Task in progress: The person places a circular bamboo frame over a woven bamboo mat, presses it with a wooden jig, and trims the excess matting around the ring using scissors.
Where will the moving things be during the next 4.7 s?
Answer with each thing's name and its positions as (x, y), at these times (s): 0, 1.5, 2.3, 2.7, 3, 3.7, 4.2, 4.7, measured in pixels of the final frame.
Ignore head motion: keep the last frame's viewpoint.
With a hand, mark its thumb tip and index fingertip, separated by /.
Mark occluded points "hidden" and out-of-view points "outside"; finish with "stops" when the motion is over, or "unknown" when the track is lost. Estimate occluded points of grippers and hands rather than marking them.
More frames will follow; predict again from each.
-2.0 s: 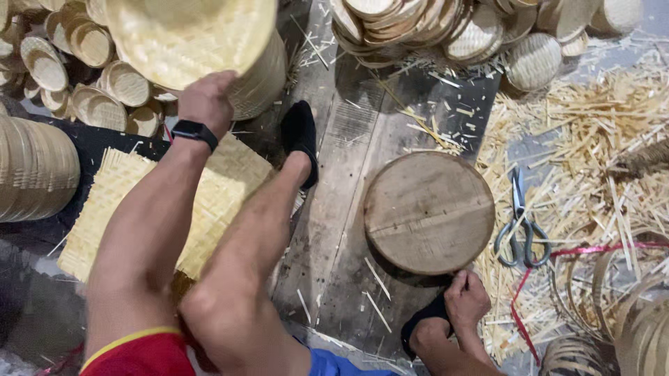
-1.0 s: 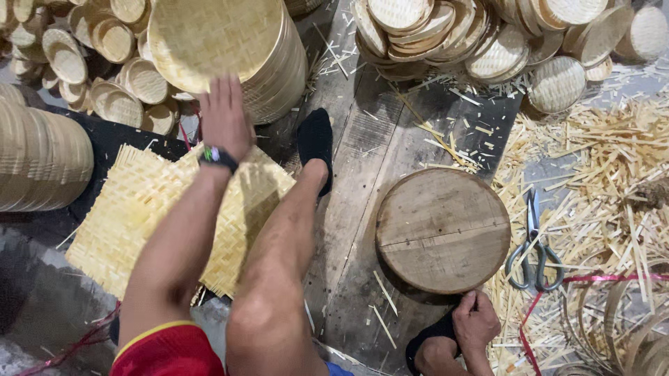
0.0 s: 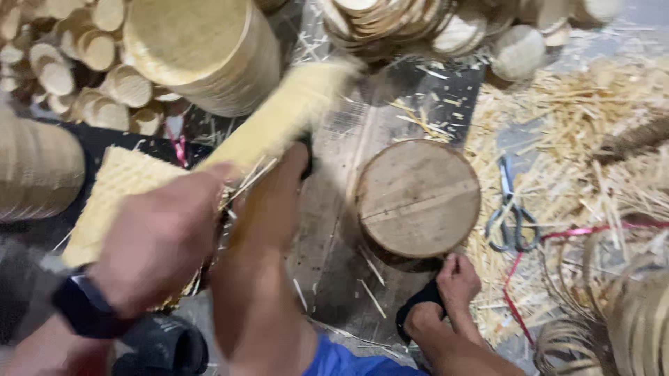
woven bamboo mat: (274, 120) (460, 194) (422, 190) (416, 189) (419, 192) (425, 190) stops
thin bamboo ring: hidden hidden hidden outside outside (500, 199) (464, 180) (451, 235)
left hand: (207, 202)/(226, 177) (422, 238)/(426, 235) (365, 191)/(355, 186) (367, 187)/(352, 167) (369, 187)/(345, 156) (403, 117)/(417, 127) (360, 149)/(369, 176) (389, 172)/(371, 192)
right hand: (452, 257)/(453, 259) (419, 229)/(432, 203) (446, 227)/(466, 199) outside outside (606, 293)/(606, 260) (599, 168)/(567, 193) (532, 173)/(542, 206)

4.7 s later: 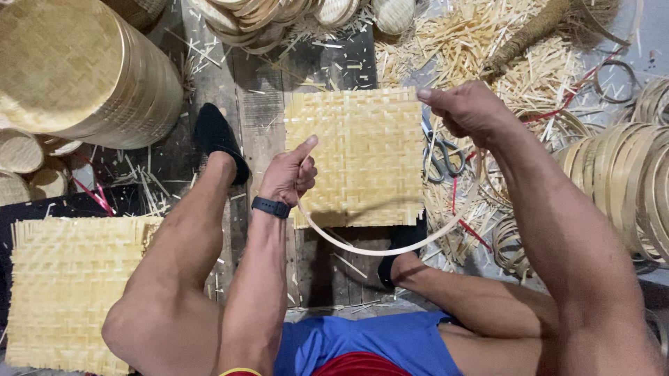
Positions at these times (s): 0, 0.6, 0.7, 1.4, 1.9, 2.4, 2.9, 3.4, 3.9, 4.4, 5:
woven bamboo mat: (354, 158) (354, 158) (354, 158) (354, 158) (354, 158) (354, 158) (354, 158) (354, 158) (354, 158) (368, 149) (371, 132)
thin bamboo ring: (382, 172) (364, 131) (368, 131) (366, 148) (350, 149) (351, 149) (351, 153) (352, 155) (352, 156) (371, 155) (373, 129)
left hand: (310, 139)/(301, 163) (273, 129)/(281, 144) (277, 131)/(283, 148) (281, 134)/(286, 149) (287, 151)/(282, 149) (294, 162)/(288, 157) (295, 163)/(288, 159) (297, 165)/(291, 162) (297, 166)/(290, 164) (362, 98)/(362, 92) (372, 67)/(370, 68)
right hand: (421, 94)/(439, 118) (455, 99)/(436, 115) (459, 93)/(449, 116) (444, 99)/(435, 122) (409, 143)/(412, 133) (410, 145)/(412, 139) (411, 148)/(414, 144) (411, 151)/(416, 146) (412, 151)/(415, 146) (338, 216)/(337, 188) (390, 69)/(388, 75)

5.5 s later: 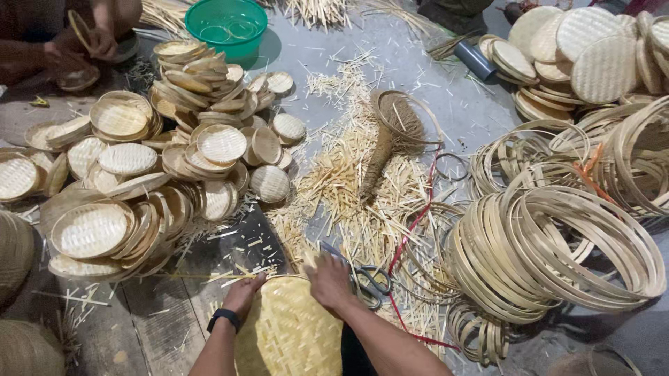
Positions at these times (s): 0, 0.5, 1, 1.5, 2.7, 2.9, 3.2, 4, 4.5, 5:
woven bamboo mat: (290, 329) (286, 330) (282, 335) (275, 333) (260, 324) (260, 330) (271, 337) (271, 355) stops
thin bamboo ring: (290, 331) (286, 331) (282, 336) (276, 336) (260, 324) (260, 330) (271, 337) (271, 355) stops
round wooden jig: hidden hidden hidden hidden hidden (260, 324) (271, 336) (272, 353) stops
blue-handled scissors: (361, 276) (361, 276) (361, 276) (361, 276) (361, 276) (361, 276) (361, 276) (361, 276) (342, 269) (342, 275)
left hand: (263, 273)/(263, 287) (259, 277)/(255, 294) (232, 302)/(228, 324) (212, 331)/(197, 335) (175, 348)/(190, 335) (154, 353)/(189, 339) (205, 346)/(207, 352) (256, 371)/(234, 338) (254, 362)/(238, 337) (254, 363)/(236, 340)
right hand: (296, 273)/(306, 266) (303, 272)/(314, 290) (304, 274)/(317, 296) (318, 262)/(323, 259) (331, 265)/(314, 273) (329, 264)/(313, 284) (322, 304)/(317, 308) (290, 349)/(273, 314) (351, 288)/(359, 274) (355, 310)/(365, 283)

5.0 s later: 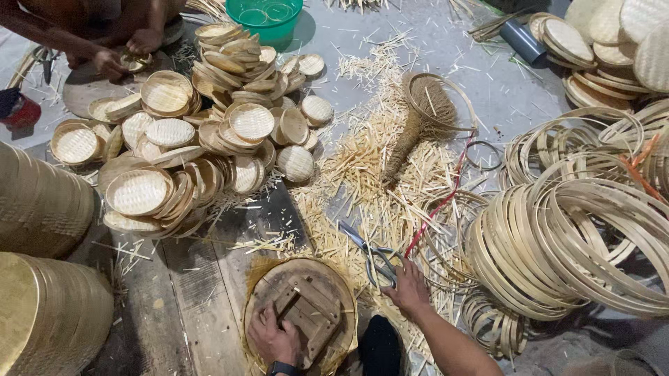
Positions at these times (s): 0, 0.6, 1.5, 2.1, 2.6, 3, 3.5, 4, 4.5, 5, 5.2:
woven bamboo mat: (301, 315) (300, 320) (294, 330) (295, 333) (294, 334) (295, 338) (292, 343) (295, 345) (294, 347) (293, 348) (288, 351)
thin bamboo ring: (301, 315) (300, 320) (294, 330) (295, 333) (294, 334) (295, 338) (292, 343) (295, 345) (294, 347) (293, 348) (288, 351)
round wooden jig: (302, 314) (301, 319) (295, 330) (295, 333) (294, 334) (295, 338) (292, 343) (295, 345) (294, 347) (293, 348) (289, 351)
blue-handled scissors: (373, 256) (374, 261) (374, 306) (356, 297) (341, 292) (351, 293) (347, 298) (341, 295) (334, 294) (327, 294) (349, 300)
left hand: (285, 325)/(270, 302) (285, 327)/(269, 305) (328, 326)/(302, 300) (329, 341)/(311, 304) (325, 355)/(317, 311) (318, 369)/(324, 324) (331, 338)/(297, 322) (333, 360)/(304, 325) outside/(307, 331) outside/(312, 343) outside/(308, 340)
right hand: (383, 289)/(396, 265) (392, 299)/(396, 268) (375, 321)/(391, 313) (359, 308)/(372, 296) (349, 301)/(362, 286) (360, 307)/(366, 288) (354, 308)/(366, 289) (349, 304)/(363, 288) (343, 306)/(352, 284) (347, 303)/(353, 294) (365, 303)/(373, 299)

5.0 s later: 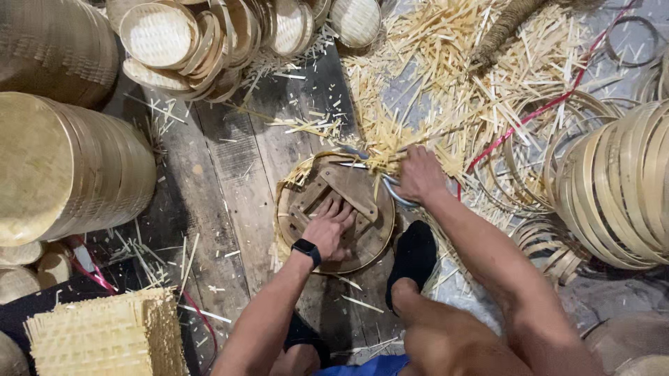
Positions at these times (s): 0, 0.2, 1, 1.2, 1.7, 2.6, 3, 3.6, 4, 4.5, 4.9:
woven bamboo mat: (334, 211) (329, 213) (330, 212) (329, 212) (329, 210) (331, 205) (332, 207) (336, 208) (335, 209) (333, 209) (342, 224)
thin bamboo ring: (334, 211) (329, 213) (330, 212) (329, 212) (329, 210) (331, 205) (332, 207) (336, 208) (335, 209) (333, 209) (342, 224)
round wooden jig: (334, 211) (330, 213) (331, 212) (329, 212) (329, 210) (331, 205) (332, 207) (336, 208) (335, 209) (332, 207) (342, 224)
blue-handled scissors: (379, 167) (402, 178) (381, 168) (396, 178) (404, 181) (388, 169) (391, 174) (387, 164) (377, 164) (438, 145) (436, 147)
left hand: (344, 254)/(354, 211) (342, 247)/(350, 207) (368, 229)/(347, 186) (360, 238)/(351, 192) (353, 245)/(351, 201) (374, 223)/(342, 192) (368, 239)/(348, 198) (355, 252)/(354, 206) (344, 253)/(355, 215) (347, 236)/(346, 216) (348, 150)/(339, 148)
right hand: (399, 180)/(408, 173) (419, 184)/(430, 182) (399, 180)/(411, 169) (413, 185)/(424, 177) (409, 191)/(428, 180) (401, 180)/(405, 168) (411, 171)/(418, 166) (402, 176)/(411, 169) (397, 176)/(409, 162) (435, 162)/(458, 159) (391, 192)/(393, 192)

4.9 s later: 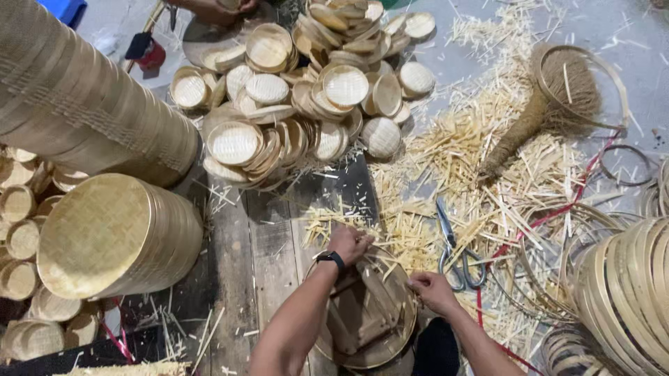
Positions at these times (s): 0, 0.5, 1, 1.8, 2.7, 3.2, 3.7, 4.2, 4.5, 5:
woven bamboo mat: (361, 308) (364, 298) (356, 282) (355, 285) (354, 267) (352, 269) (344, 253) (388, 261) (297, 238) (320, 243)
thin bamboo ring: (361, 308) (364, 298) (356, 282) (355, 285) (354, 267) (352, 269) (346, 254) (390, 263) (297, 238) (320, 243)
round wooden jig: (361, 308) (364, 298) (356, 283) (355, 285) (354, 267) (352, 268) (358, 262) (413, 279) (401, 278) (375, 276)
left hand: (372, 238)/(364, 235) (383, 242)/(370, 243) (324, 245)/(319, 249) (309, 283)/(309, 289) (339, 314)/(335, 317) (337, 309)/(336, 310) (323, 294)/(310, 278) (370, 298)/(351, 259) (249, 252)/(255, 252) (250, 246)/(262, 246)
right hand: (410, 282)/(411, 283) (408, 278)/(413, 282) (408, 289)/(413, 288) (406, 286)/(408, 289) (405, 276)/(407, 279) (397, 276)/(408, 265) (344, 264)/(348, 254) (427, 271)/(412, 251) (438, 277)/(422, 262) (418, 282)/(402, 282)

